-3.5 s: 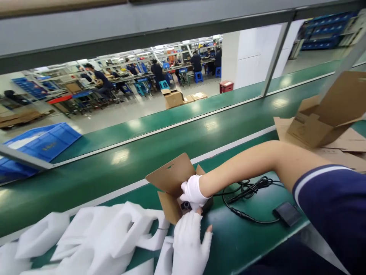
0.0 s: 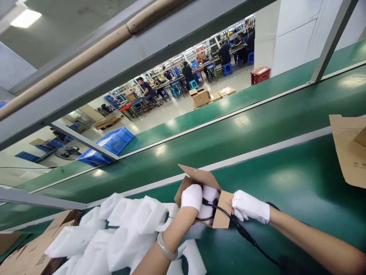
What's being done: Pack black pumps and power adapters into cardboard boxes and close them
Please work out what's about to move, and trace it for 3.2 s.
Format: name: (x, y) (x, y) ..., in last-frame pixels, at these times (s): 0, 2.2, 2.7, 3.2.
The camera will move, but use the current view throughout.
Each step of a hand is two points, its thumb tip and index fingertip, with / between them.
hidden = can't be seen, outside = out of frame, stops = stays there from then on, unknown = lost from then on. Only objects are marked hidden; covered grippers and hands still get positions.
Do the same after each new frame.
black power adapter with cable: (246, 233) (236, 232) (240, 226) (241, 228)
left hand: (196, 190)/(199, 194) (230, 233)/(230, 212) (230, 228)/(230, 201) (235, 230)/(234, 201)
right hand: (225, 202)/(242, 218) (244, 246)/(230, 229) (293, 224)/(295, 212) (337, 218)/(332, 194)

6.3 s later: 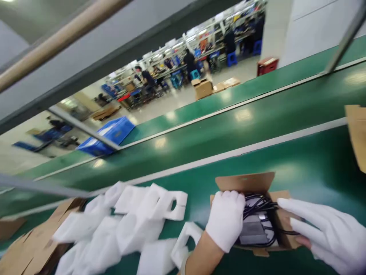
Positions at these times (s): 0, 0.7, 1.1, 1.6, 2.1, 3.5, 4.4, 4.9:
black power adapter with cable: (253, 228) (258, 229) (258, 236) (260, 230) (261, 226) (255, 229) (251, 212) (255, 216)
printed cardboard pump box: (254, 218) (252, 214) (252, 214) (252, 214) (250, 215) (248, 217) (241, 196) (246, 201)
left hand: (241, 205)/(242, 201) (250, 217)/(245, 197) (252, 216)/(250, 201) (261, 230)/(261, 205) (271, 241)/(264, 202) (212, 220)/(214, 205) (246, 223)/(259, 198) (253, 223)/(259, 200)
right hand: (310, 228)/(286, 218) (304, 218)/(280, 211) (259, 211)/(248, 206) (268, 232)/(265, 234) (257, 199)/(261, 182) (258, 201)/(257, 180) (246, 180)/(236, 170) (274, 189)/(253, 188)

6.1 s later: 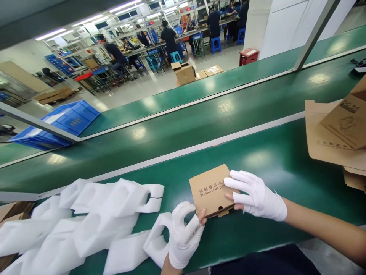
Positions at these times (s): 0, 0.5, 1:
left hand: (199, 217)/(203, 209) (206, 216)/(208, 213) (216, 219)/(208, 211)
right hand: (240, 209)/(230, 197) (230, 217)/(226, 209) (229, 208)/(226, 212)

